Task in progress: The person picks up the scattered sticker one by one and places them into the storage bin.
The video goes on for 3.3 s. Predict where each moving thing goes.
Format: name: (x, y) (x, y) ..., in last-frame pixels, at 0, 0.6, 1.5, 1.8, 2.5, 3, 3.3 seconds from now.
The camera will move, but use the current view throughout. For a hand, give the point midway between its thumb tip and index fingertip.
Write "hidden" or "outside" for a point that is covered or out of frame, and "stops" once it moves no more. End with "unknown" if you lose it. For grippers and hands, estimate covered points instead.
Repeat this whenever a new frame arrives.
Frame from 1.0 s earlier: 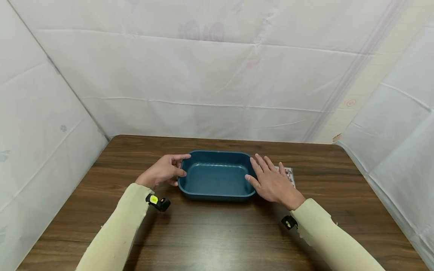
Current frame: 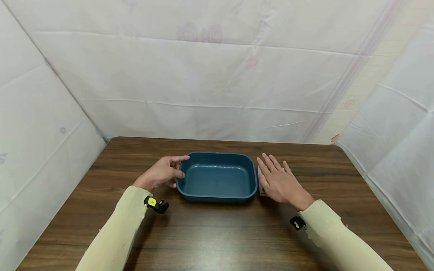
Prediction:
right hand: (254, 167) (267, 169) (276, 172) stops

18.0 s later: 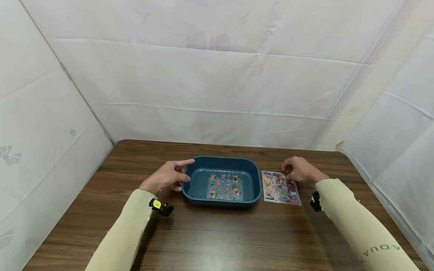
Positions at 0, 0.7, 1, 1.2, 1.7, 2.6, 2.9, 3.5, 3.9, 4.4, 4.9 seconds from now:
clear sticker sheet with purple and pink designs: (281, 187) (281, 187) (281, 187) (281, 187) (281, 187) (281, 186) (281, 186) (283, 183) (285, 181) (287, 178) (286, 176)
right hand: (280, 176) (280, 177) (280, 177) (281, 177) (281, 177) (283, 174) (284, 172) (288, 168) (290, 167) (291, 164) (289, 162)

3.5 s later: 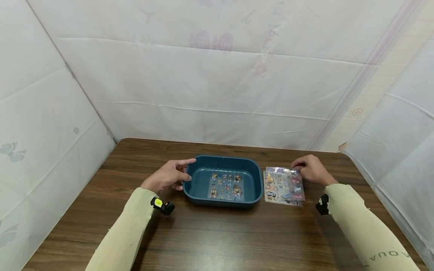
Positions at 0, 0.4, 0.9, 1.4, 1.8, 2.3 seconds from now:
clear sticker sheet with purple and pink designs: (284, 184) (287, 181) (289, 179) (287, 177) (283, 176) (274, 177)
right hand: (290, 169) (292, 167) (293, 165) (291, 163) (286, 163) (279, 162)

